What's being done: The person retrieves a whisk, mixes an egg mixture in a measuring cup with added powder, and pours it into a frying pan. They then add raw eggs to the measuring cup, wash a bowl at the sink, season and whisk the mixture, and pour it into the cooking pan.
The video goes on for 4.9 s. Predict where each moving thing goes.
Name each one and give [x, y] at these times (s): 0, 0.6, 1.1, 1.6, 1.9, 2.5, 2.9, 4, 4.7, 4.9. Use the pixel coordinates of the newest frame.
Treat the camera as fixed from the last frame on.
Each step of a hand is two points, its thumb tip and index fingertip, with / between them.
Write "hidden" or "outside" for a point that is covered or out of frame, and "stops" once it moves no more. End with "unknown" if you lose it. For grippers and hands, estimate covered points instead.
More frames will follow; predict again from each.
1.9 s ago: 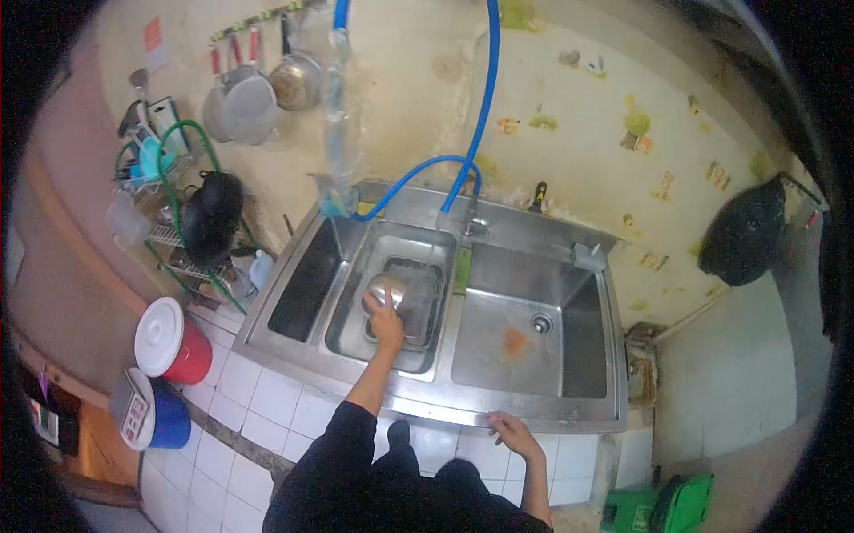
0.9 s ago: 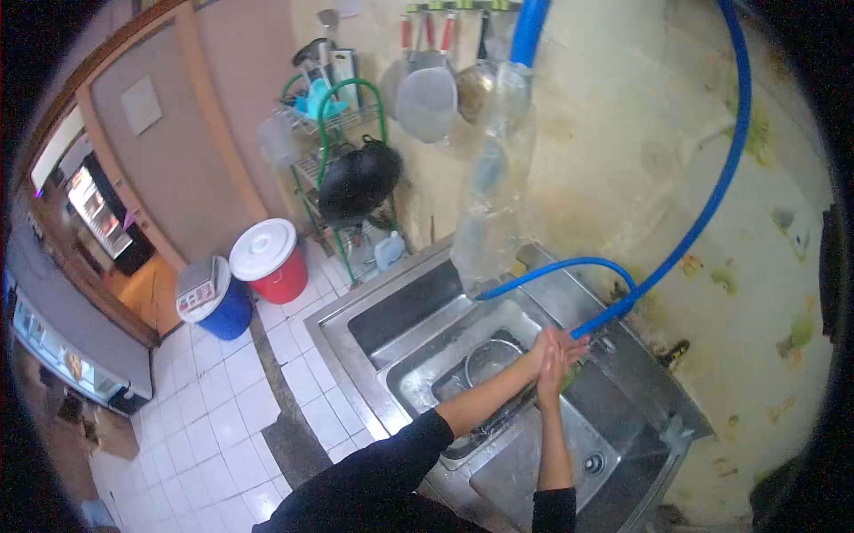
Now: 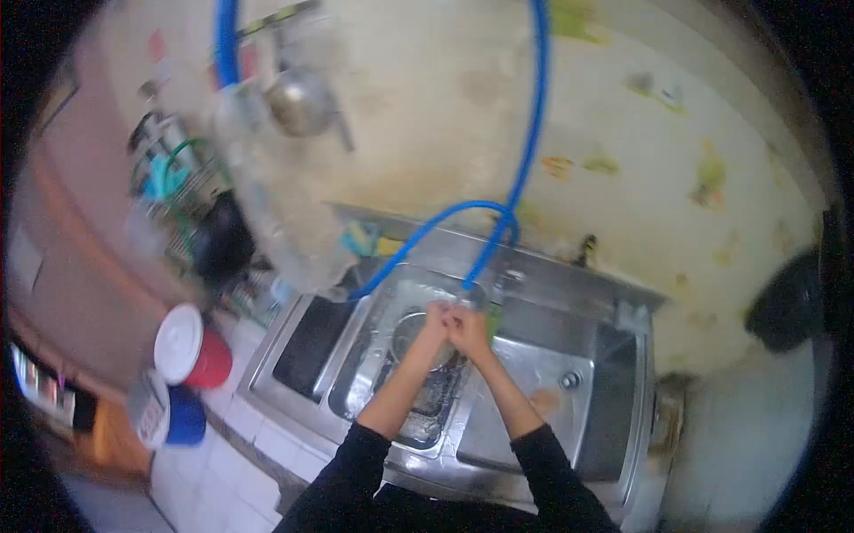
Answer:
left hand: [436, 295]/[446, 302] [510, 386]/[513, 352] [576, 526]/[589, 519] outside outside unknown
right hand: [444, 315]/[444, 314] [524, 429]/[538, 412] outside outside outside unknown

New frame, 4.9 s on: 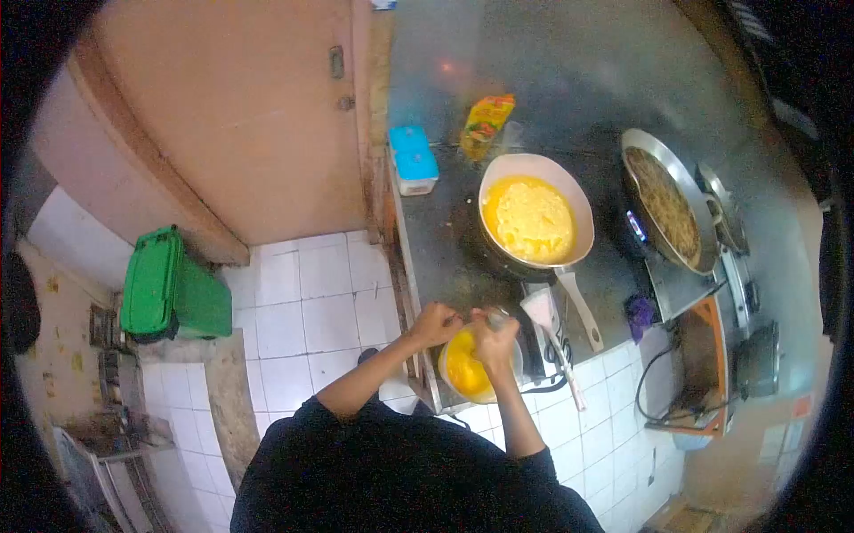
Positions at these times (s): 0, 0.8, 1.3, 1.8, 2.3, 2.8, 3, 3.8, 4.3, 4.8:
metal whisk: [491, 329] [514, 329] [535, 321] [523, 322] [503, 328] [492, 320] [507, 323] [478, 304] [472, 310] [486, 318]
left hand: [462, 321]/[452, 325] [457, 389]/[452, 394] [477, 428]/[482, 430] [477, 432]/[496, 425] [469, 421]/[487, 421] [474, 423]/[461, 422] [480, 415]/[468, 415] [441, 317]/[443, 315] [473, 308]/[477, 305] [477, 306]/[480, 308]
right hand: [479, 307]/[479, 312] [523, 294]/[519, 313] [531, 289]/[523, 306] [510, 299]/[505, 310] [501, 298]/[499, 308] [500, 288]/[497, 303] [506, 286]/[502, 301] [465, 286]/[465, 295] [464, 285]/[465, 297] [470, 306]/[472, 315]

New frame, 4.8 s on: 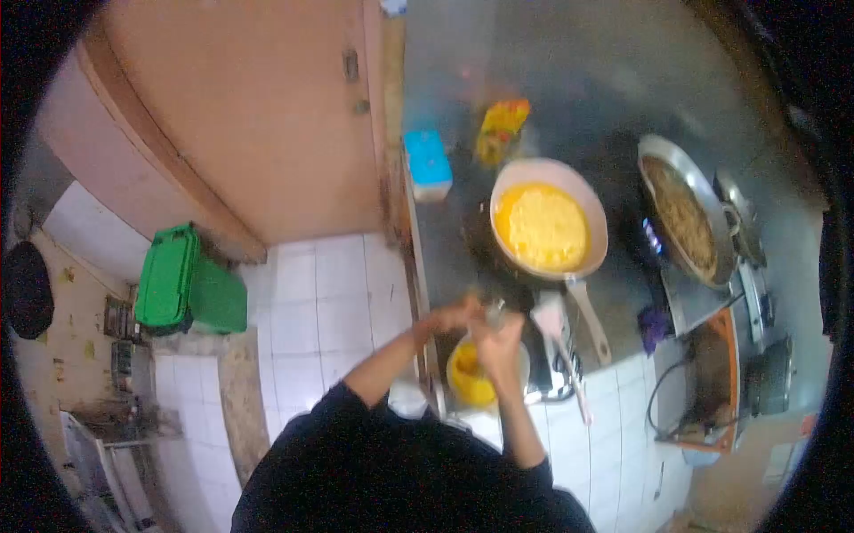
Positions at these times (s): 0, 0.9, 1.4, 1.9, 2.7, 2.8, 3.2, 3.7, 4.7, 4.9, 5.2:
metal whisk: [491, 326] [497, 328] [559, 366] [656, 455] [497, 326] stops
square seasoning container: [431, 191] [431, 191] [431, 191] [431, 191] [431, 191] [431, 191] [421, 177] [433, 181] [400, 271] [406, 287] [415, 303]
blue square lid: [430, 171] [430, 171] [430, 171] [430, 171] [430, 171] [430, 171] [430, 159] [447, 259] [453, 265] stops
small white spoon: hidden hidden hidden hidden hidden hidden hidden [442, 182] [404, 267] [405, 288] [433, 320]
left hand: [484, 313]/[488, 315] [485, 323]/[490, 321] [487, 312]/[484, 315] [483, 306]/[479, 311] [422, 232]/[410, 207] [420, 203]/[402, 174] [425, 195]/[412, 159] [430, 199]/[421, 164] [392, 299]/[390, 243] [395, 317]/[396, 260] [399, 334]/[404, 274]
right hand: [473, 315]/[474, 324] [491, 316]/[491, 319] [581, 339]/[588, 370] [742, 503]/[720, 512] [428, 198]/[438, 189] [411, 178]/[419, 166] [428, 159]/[436, 153] [441, 258]/[451, 254] [406, 284]/[410, 274] [399, 303]/[405, 293] [442, 326]/[435, 325]

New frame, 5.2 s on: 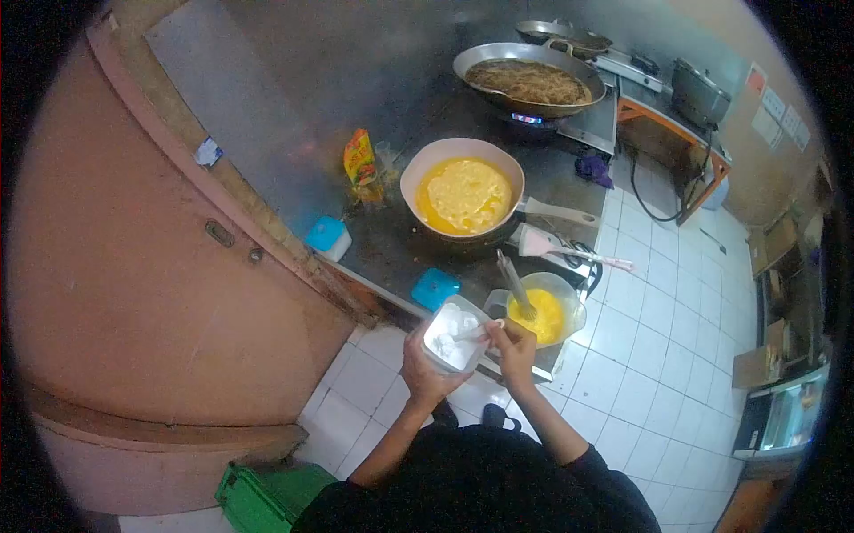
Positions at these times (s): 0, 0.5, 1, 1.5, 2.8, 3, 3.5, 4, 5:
square seasoning container: [455, 334] [466, 334] [464, 331] [453, 328] [425, 310] [435, 311] [442, 312] [380, 298] [365, 266]
blue square lid: [435, 289] [435, 289] [435, 289] [435, 289] [435, 289] [435, 289] [435, 289] [435, 289] [354, 246]
small white spoon: [480, 329] [496, 327] [550, 325] [566, 317] [433, 292] [479, 294] [532, 328] [375, 286] hidden
left hand: [470, 363]/[430, 325] [481, 363]/[439, 326] [476, 360]/[437, 325] [467, 356]/[427, 322] [435, 337]/[395, 296] [447, 336]/[407, 297] [457, 334]/[417, 300] [395, 313]/[357, 293] [375, 271]/[344, 256]
right hand: [491, 325]/[484, 331] [528, 321]/[518, 328] [560, 352]/[559, 337] [596, 329]/[587, 327] [461, 288]/[454, 293] [514, 297]/[504, 300] [528, 332]/[527, 318] [396, 301]/[382, 280] [354, 247]/[355, 235]

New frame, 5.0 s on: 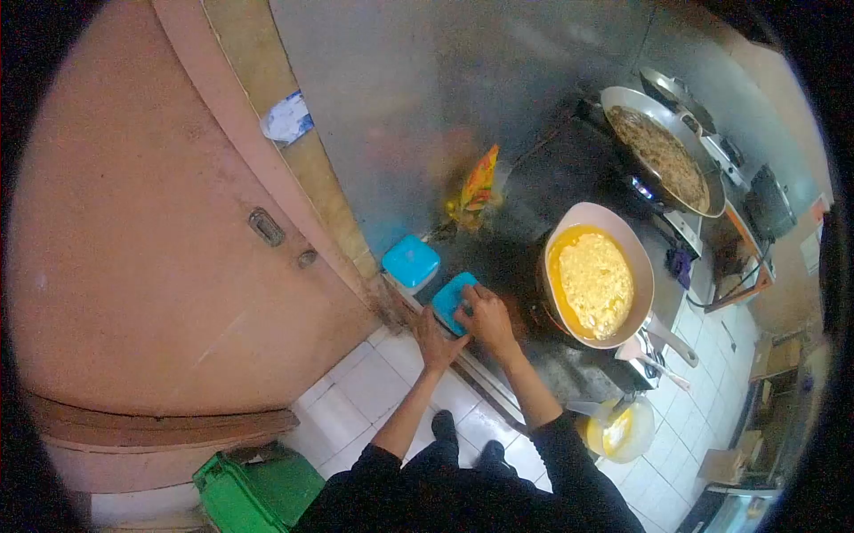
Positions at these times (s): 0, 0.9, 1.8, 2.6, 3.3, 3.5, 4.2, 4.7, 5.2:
square seasoning container: [454, 320] [463, 323] [456, 252] [444, 247] stops
blue square lid: [456, 301] [460, 304] [446, 235] stops
square seasoning container: [415, 277] [415, 277] [406, 277] [410, 301] [452, 324] [464, 337] [502, 368] [559, 418] [576, 439]
blue square lid: [410, 261] [410, 261] [409, 261] [419, 280] [514, 359] stops
small white spoon: hidden hidden hidden hidden hidden hidden [515, 371] [574, 428] [638, 455]
left hand: [467, 333]/[435, 304] [462, 333]/[430, 306] [425, 284]/[385, 261] [432, 315]/[400, 281] [462, 348]/[436, 311] [476, 368]/[446, 324] [505, 395]/[487, 351] [552, 443]/[549, 401] [566, 461]/[566, 424]
right hand: [461, 309]/[467, 294] [462, 331]/[498, 295] [440, 261]/[474, 230] [420, 284]/[430, 273] [489, 341]/[500, 329] [475, 343]/[484, 326] [522, 378]/[526, 376] [585, 431]/[584, 431] [635, 468]/[642, 466]

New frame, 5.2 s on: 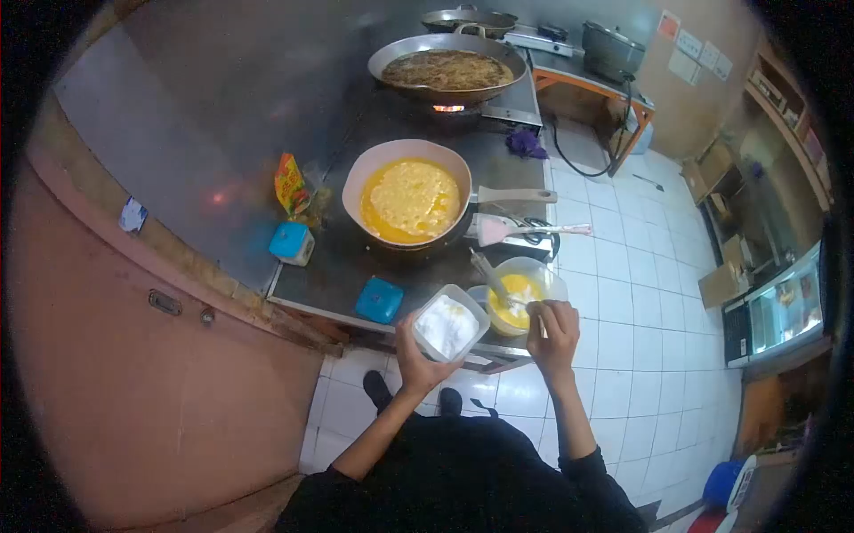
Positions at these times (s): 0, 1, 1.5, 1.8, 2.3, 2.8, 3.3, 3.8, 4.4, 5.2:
square seasoning container: [448, 324] [471, 324] [463, 326] [465, 325] [455, 324] [415, 325] [433, 317] [390, 318] [281, 301] [268, 288]
blue square lid: [379, 300] [379, 300] [379, 300] [379, 300] [379, 300] [379, 300] [379, 300] [379, 300] [362, 297] [261, 271]
small white spoon: [523, 301] [536, 304] [506, 310] [486, 314] [534, 306] [534, 300] [534, 294] hidden hidden hidden
left hand: [461, 351]/[420, 313] [486, 349]/[445, 311] [486, 355]/[442, 318] [481, 352]/[436, 316] [470, 350]/[429, 315] [441, 354]/[392, 315] [452, 342]/[407, 304] [418, 340]/[370, 309] [300, 312]/[264, 303] [288, 289]/[254, 288]
right hand: [535, 317]/[537, 309] [553, 308]/[553, 300] [480, 339]/[474, 332] [498, 316]/[501, 315] [554, 310]/[551, 308] [431, 333]/[431, 330] [551, 301]/[554, 301] [406, 316]/[399, 305] [364, 302]/[368, 286] [262, 273]/[268, 266]

